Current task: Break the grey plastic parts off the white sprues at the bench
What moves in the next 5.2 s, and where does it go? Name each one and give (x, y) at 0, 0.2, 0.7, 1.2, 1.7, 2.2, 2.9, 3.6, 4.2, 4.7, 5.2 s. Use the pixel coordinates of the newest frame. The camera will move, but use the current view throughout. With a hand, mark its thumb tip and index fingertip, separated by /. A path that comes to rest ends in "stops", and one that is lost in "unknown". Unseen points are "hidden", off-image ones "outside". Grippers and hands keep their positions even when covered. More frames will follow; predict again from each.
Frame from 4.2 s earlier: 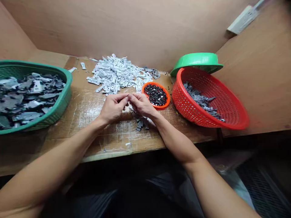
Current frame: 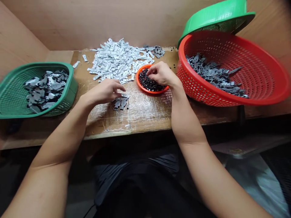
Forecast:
grey plastic part: hidden hidden (122, 98) (118, 86) (118, 87) (117, 87) (118, 87) (124, 95) (120, 93) (107, 84) (106, 82)
left hand: (123, 96)/(125, 95) (124, 96)/(128, 95) (118, 103)/(119, 105) (117, 88)/(119, 85) (119, 81)/(116, 84) (119, 80)/(112, 83) (119, 80)/(116, 81) (124, 90)/(126, 91) (120, 88)/(116, 88) (107, 79)/(101, 79) (105, 78)/(101, 77)
right hand: (148, 78)/(147, 77) (148, 80)/(147, 80) (143, 77)/(145, 76) (120, 90)/(126, 87) (112, 91)/(122, 89) (109, 90)/(123, 88) (144, 83)/(144, 80) (124, 95)/(125, 92) (120, 88)/(123, 89) (125, 80)/(124, 82) (126, 81)/(123, 82)

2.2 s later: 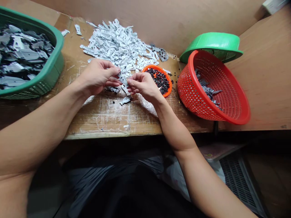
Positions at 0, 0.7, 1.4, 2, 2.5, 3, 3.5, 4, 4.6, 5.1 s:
grey plastic part: (124, 80) (122, 80) (126, 90) (123, 88) (110, 73) (108, 70) (112, 73) (112, 73) (117, 75) (117, 76)
small white flat plate: hidden hidden hidden hidden hidden hidden hidden (132, 83) (127, 75) (125, 76)
left hand: (127, 73)/(117, 73) (127, 73)/(121, 72) (128, 85)/(128, 86) (124, 82)/(120, 80) (110, 67)/(105, 64) (109, 65)/(104, 62) (116, 68)/(107, 64) (115, 67)/(105, 63) (122, 69)/(112, 68) (122, 68)/(112, 67)
right hand: (116, 82)/(129, 83) (148, 83)/(148, 80) (128, 90)/(130, 88) (125, 82)/(127, 84) (129, 74)/(127, 76) (128, 76)/(125, 76) (140, 82)/(135, 84) (129, 85)/(131, 85) (117, 66)/(129, 78) (118, 67)/(130, 80)

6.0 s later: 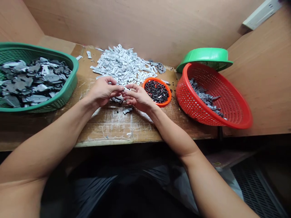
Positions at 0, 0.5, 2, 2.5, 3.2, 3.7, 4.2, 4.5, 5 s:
grey plastic part: (124, 92) (127, 90) (128, 87) (130, 90) (129, 90) (133, 89) (60, 52) hidden hidden
left hand: (125, 89)/(115, 84) (129, 93)/(125, 95) (132, 92)/(126, 93) (139, 94)/(129, 99) (137, 92)/(128, 95) (138, 95)/(130, 96) (73, 59)/(69, 52) (125, 98)/(124, 99) (133, 108)/(133, 105)
right hand: (119, 88)/(127, 88) (122, 93)/(128, 91) (125, 86)/(132, 95) (126, 86)/(135, 99) (127, 87)/(134, 99) (135, 76)/(136, 96) (151, 89)/(151, 91) (148, 90)/(147, 89) (148, 87)/(148, 87)

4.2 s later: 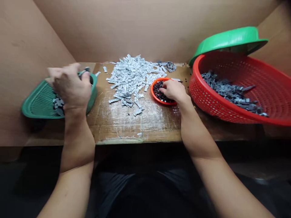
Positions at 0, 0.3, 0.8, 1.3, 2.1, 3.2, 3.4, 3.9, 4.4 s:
grey plastic part: hidden hidden (143, 105) (139, 96) (136, 97) (135, 96) stops
left hand: (93, 75)/(91, 71) (135, 100)/(135, 101) (144, 109)/(144, 106) (140, 95)/(132, 92) (139, 94)/(131, 93) (134, 92)/(130, 92) stops
right hand: (162, 89)/(162, 91) (159, 90)/(158, 89) (158, 87)/(158, 87) (146, 96)/(145, 95) (141, 100)/(139, 102) (160, 90)/(157, 91) (158, 90)/(156, 93) (159, 89)/(159, 90) (163, 89)/(162, 90)

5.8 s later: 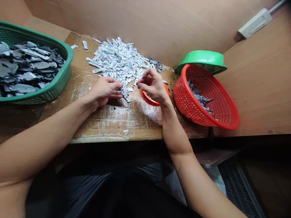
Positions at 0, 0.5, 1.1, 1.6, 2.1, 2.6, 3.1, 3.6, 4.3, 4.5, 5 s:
grey plastic part: (124, 91) (126, 93) (112, 82) (117, 88) (119, 90) (120, 90) (120, 90) (121, 91) (122, 86) (123, 86) (121, 88)
small white flat plate: hidden hidden (127, 90) (130, 82) (130, 84) (123, 88) (123, 89) (124, 90) (123, 85) hidden hidden
left hand: (125, 88)/(120, 86) (127, 89)/(121, 87) (115, 77)/(106, 74) (120, 83)/(113, 80) (122, 86)/(115, 82) (122, 85)/(114, 83) (121, 85)/(114, 82) (124, 87)/(115, 83) (125, 86)/(112, 79) (126, 88)/(121, 81) (128, 79)/(120, 87)
right hand: (135, 87)/(136, 78) (125, 88)/(122, 80) (131, 98)/(129, 102) (128, 83)/(132, 86) (131, 84)/(135, 86) (123, 89)/(129, 89) (120, 88)/(129, 89) (118, 89)/(130, 91) (114, 86)/(125, 87) (115, 88)/(124, 88) (126, 89)/(126, 92)

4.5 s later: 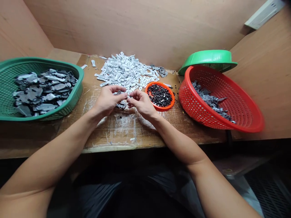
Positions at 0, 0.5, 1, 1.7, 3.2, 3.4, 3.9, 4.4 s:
left hand: (130, 97)/(126, 92) (131, 89)/(125, 97) (134, 101)/(129, 103) (133, 106)/(129, 107) (103, 79)/(101, 73) (124, 109)/(126, 110) (113, 105)/(117, 103) (122, 96)/(120, 95)
right hand: (120, 99)/(129, 97) (131, 99)/(131, 101) (130, 97)/(135, 100) (131, 101)/(136, 105) (154, 96)/(155, 95) (154, 95)/(153, 95) (153, 95)/(152, 95) (154, 92)/(154, 90)

